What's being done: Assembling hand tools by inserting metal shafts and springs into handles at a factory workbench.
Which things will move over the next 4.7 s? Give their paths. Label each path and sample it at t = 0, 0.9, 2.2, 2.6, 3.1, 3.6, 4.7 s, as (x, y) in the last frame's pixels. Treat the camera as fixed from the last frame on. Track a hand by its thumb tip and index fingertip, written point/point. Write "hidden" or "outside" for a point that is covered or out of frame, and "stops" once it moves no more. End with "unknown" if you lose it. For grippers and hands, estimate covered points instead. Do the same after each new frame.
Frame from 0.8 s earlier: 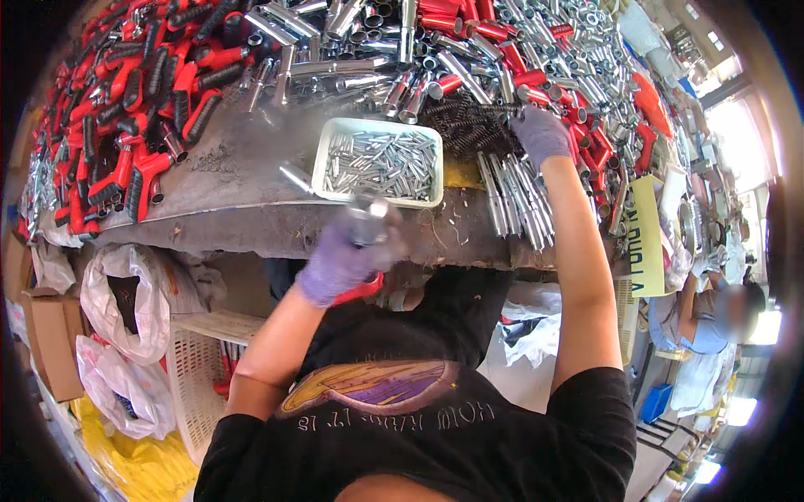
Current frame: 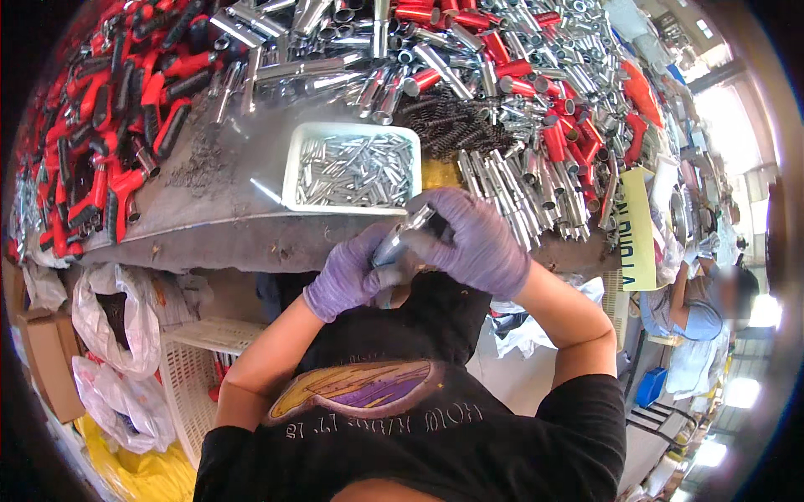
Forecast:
red-handled tool with chrome barrel: (389, 251) (368, 258) (387, 258) (382, 266) (375, 273) (379, 273) (330, 318)
short metal shaft insert: hidden (593, 108) (461, 230) (451, 254) (448, 262) (444, 274) hidden
left hand: (403, 272)/(399, 228) (390, 275)/(381, 261) (418, 271)/(414, 248) (416, 283)/(416, 251) (415, 291)/(419, 250) (412, 296)/(415, 255) (316, 301)/(326, 292)
right hand: (411, 245)/(416, 210) (595, 113)/(593, 103) (434, 247)/(416, 207) (425, 276)/(416, 230) (452, 271)/(445, 231) (428, 298)/(425, 249) (400, 346)/(397, 285)

